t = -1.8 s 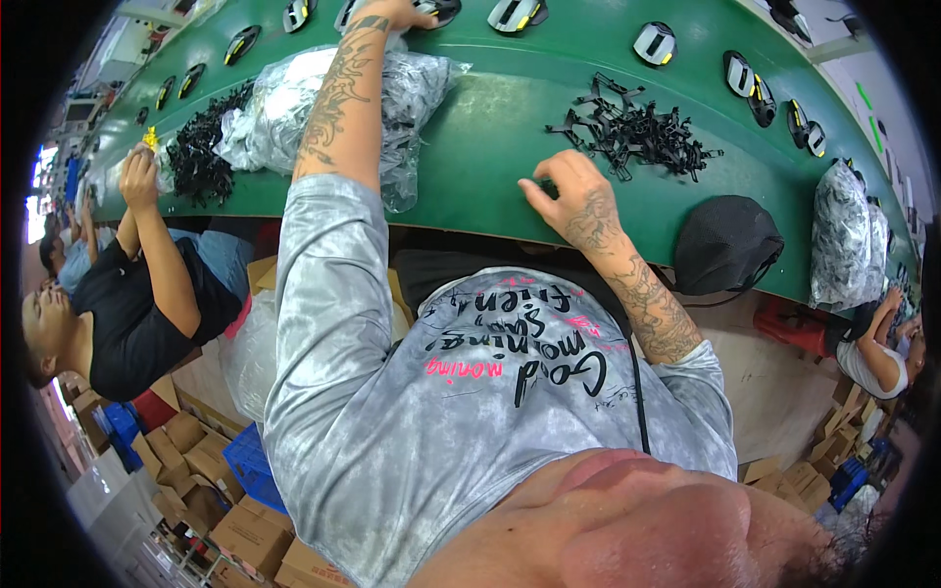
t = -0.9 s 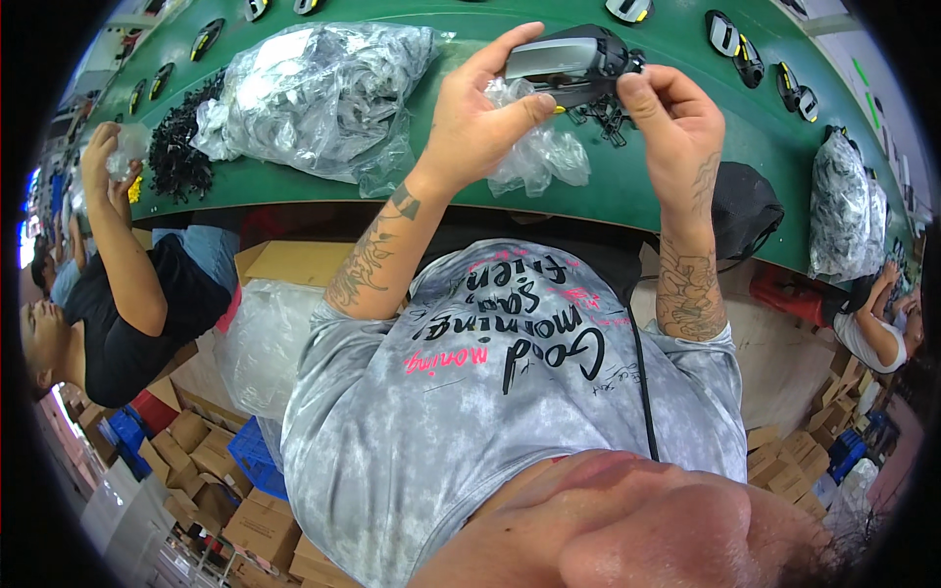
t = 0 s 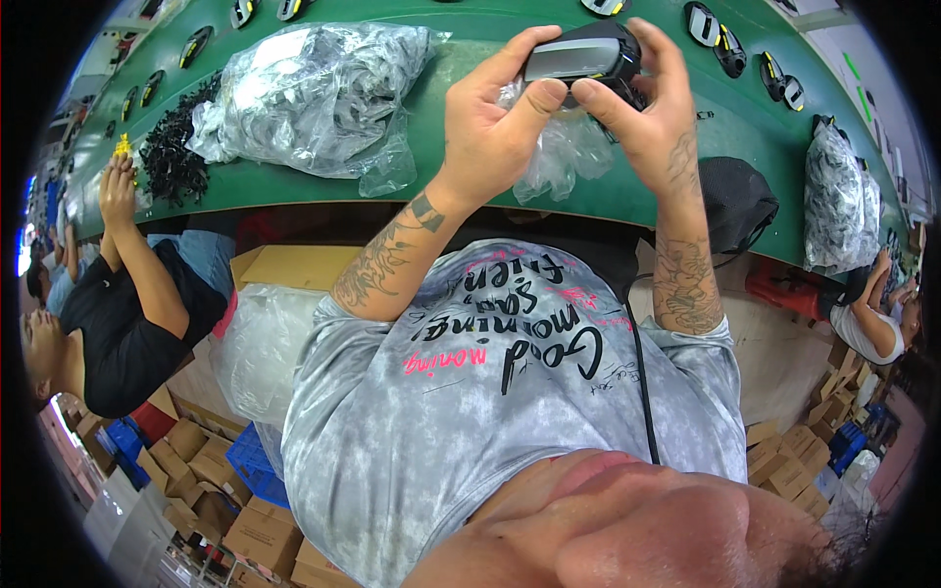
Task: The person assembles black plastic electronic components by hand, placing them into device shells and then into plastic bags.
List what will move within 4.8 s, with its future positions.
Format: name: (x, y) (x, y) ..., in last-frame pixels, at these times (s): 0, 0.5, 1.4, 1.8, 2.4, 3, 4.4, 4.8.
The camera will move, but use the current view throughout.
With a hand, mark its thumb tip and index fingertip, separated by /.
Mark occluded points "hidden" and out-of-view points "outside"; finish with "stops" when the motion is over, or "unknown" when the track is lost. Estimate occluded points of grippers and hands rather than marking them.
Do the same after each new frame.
black and silver mouse shell: (582, 62) (573, 56) (570, 48) (589, 43) hidden hidden hidden hidden
crumpled clear plastic bag: (562, 154) (532, 137) (503, 65) hidden hidden (198, 231) hidden hidden
left hand: (563, 83)/(548, 33) (535, 62)/(540, 22) (540, 78)/(539, 6) (548, 60)/(568, 0) outside (184, 243)/(166, 197) (159, 254)/(154, 257) outside
right hand: (587, 70)/(635, 27) (588, 75)/(610, 24) (591, 57)/(605, 1) (598, 45)/(600, 23) (704, 93)/(688, 71) (642, 128)/(634, 109) (616, 108)/(615, 92) (530, 101)/(542, 83)

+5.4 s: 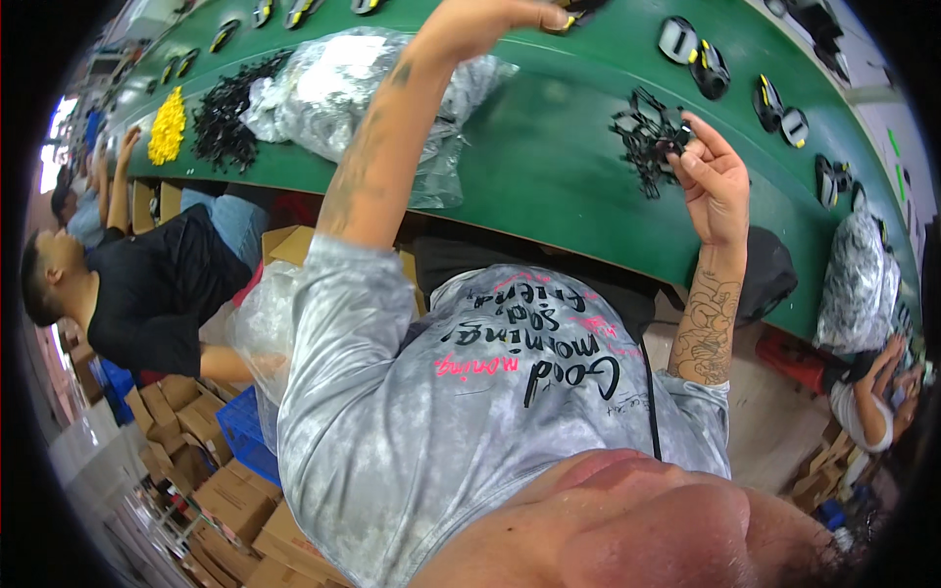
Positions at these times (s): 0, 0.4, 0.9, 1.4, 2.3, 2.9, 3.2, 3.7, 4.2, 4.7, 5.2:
black and silver mouse shell: (576, 10) (600, 126) (597, 128) (609, 137) (618, 139) hidden hidden hidden hidden hidden hidden
black and silver mouse shell: hidden hidden hidden hidden hidden hidden hidden (563, 128) (609, 117) (623, 126) (638, 135)
small black plastic clip: (681, 138) (635, 130) (622, 133) hidden hidden hidden hidden hidden hidden hidden hidden
small black plastic clip: hidden hidden hidden hidden hidden hidden (671, 103) (668, 75) (626, 157) (645, 140) hidden
left hand: (555, 17)/outside (583, 160)/(586, 91) (583, 166)/(589, 92) (594, 164)/(595, 97) (601, 171)/(611, 98) outside outside (549, 144)/(546, 101) (592, 142)/(591, 90) (600, 153)/(602, 95) (620, 157)/(621, 106)
right hand: (681, 151)/(675, 124) (637, 141)/(632, 131) (629, 141)/(629, 131) (630, 130)/(656, 103) (664, 99)/(642, 93) (708, 188)/(705, 171) (672, 102)/(681, 83) (672, 80)/(674, 74) (616, 164)/(620, 136) (668, 133)/(651, 140) (623, 152)/(661, 89)

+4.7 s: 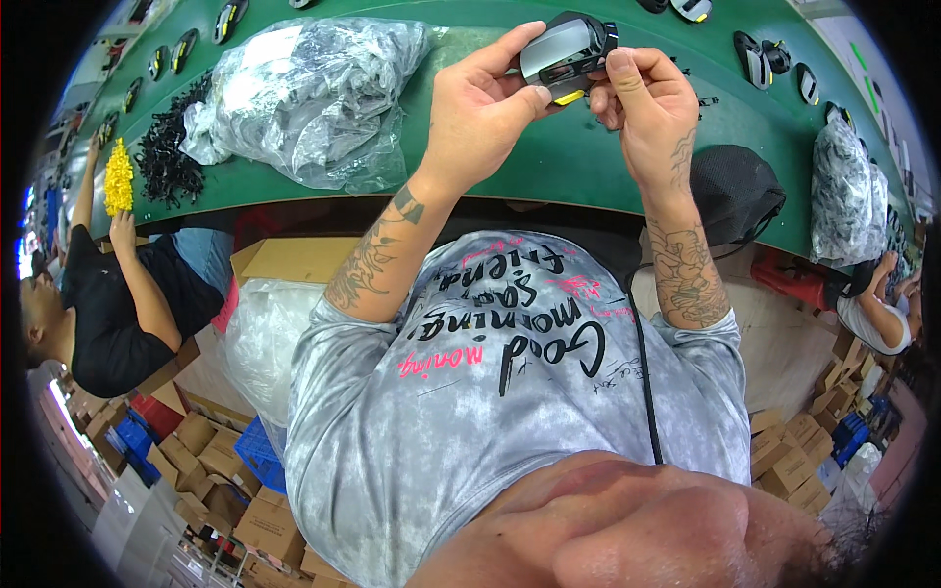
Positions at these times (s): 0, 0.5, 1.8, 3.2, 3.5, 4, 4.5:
black and silver mouse shell: (566, 56) (585, 61) hidden hidden hidden hidden hidden
black and silver mouse shell: hidden hidden hidden (451, 40) (472, 78) (554, 78) (563, 62)
small black plastic clip: hidden hidden hidden hidden (552, 8) (567, 93) hidden
left hand: (546, 87)/(539, 29) (567, 85)/(559, 34) outside (440, 56)/(428, 22) (452, 103)/(443, 59) (535, 113)/(535, 48) (544, 85)/(539, 36)
right hand: (617, 54)/(601, 66) (570, 79)/(602, 13) (737, 28)/(705, 6) (539, 43)/(556, 27) (564, 28)/(567, 18) (577, 93)/(588, 75) (574, 73)/(628, 10)

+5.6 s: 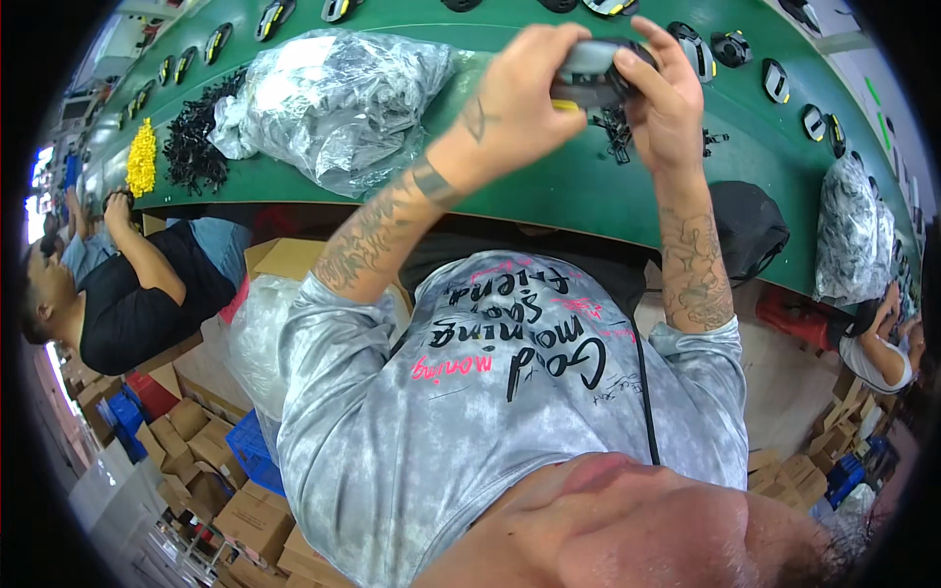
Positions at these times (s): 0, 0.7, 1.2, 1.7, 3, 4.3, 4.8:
black and silver mouse shell: hidden hidden (526, 106) (525, 86) (562, 81) (586, 88) (570, 74)
small black plastic clip: hidden hidden (657, 104) (574, 116) (595, 112) hidden hidden
left hand: (577, 84)/(582, 28) outside (502, 85)/(499, 76) (506, 99)/(504, 62) (536, 93)/(534, 50) (551, 96)/(557, 54) (576, 89)/(561, 32)
right hand: (633, 53)/(637, 25) (618, 171)/(628, 145) (644, 109)/(637, 95) (567, 125)/(565, 99) (576, 99)/(609, 88) (608, 84)/(615, 53) (615, 64)/(599, 39)

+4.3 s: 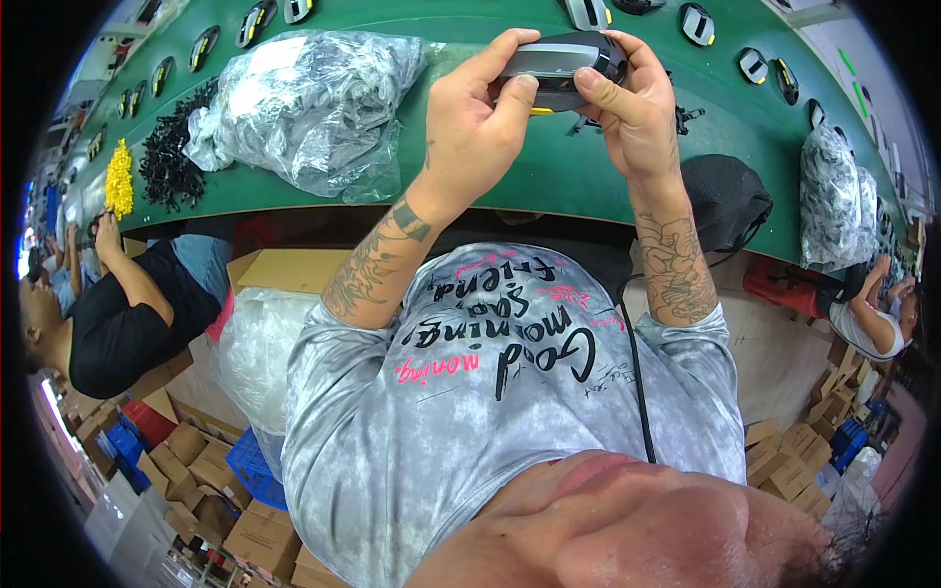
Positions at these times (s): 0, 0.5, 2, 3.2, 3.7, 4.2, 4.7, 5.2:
black and silver mouse shell: (563, 69) (546, 56) hidden hidden hidden hidden hidden hidden
black and silver mouse shell: hidden hidden hidden (550, 87) (556, 73) (567, 74) (561, 73) (580, 66)
small black plastic clip: hidden hidden (585, 126) (571, 83) hidden hidden hidden hidden
left hand: (529, 78)/(533, 37) (555, 68)/(537, 14) outside (522, 113)/(523, 64) (543, 110)/(532, 56) (548, 101)/(538, 51) (526, 85)/(533, 46) (552, 91)/(574, 33)
right hand: (585, 63)/(589, 35) (591, 44)/(573, 21) (583, 128)/(589, 112) (588, 88)/(585, 79) (564, 91)/(602, 70) (559, 91)/(594, 43) (581, 77)/(590, 25) (610, 53)/(591, 35)

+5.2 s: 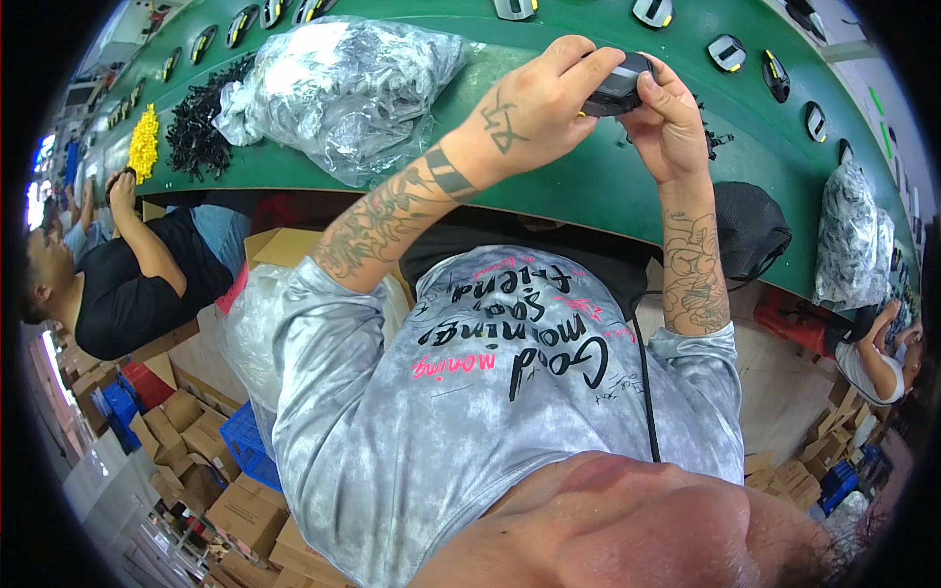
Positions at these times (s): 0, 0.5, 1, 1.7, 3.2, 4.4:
black and silver mouse shell: hidden hidden hidden (575, 98) (602, 97) hidden
left hand: (586, 105)/(612, 49) outside outside (557, 123)/(558, 74) (579, 118)/(603, 59) (538, 21)/outside
right hand: (645, 72)/(628, 52) (696, 152)/(694, 138) (588, 74)/(610, 74) (614, 104)/(611, 79) (630, 78)/(611, 60) (616, 97)/(626, 90)

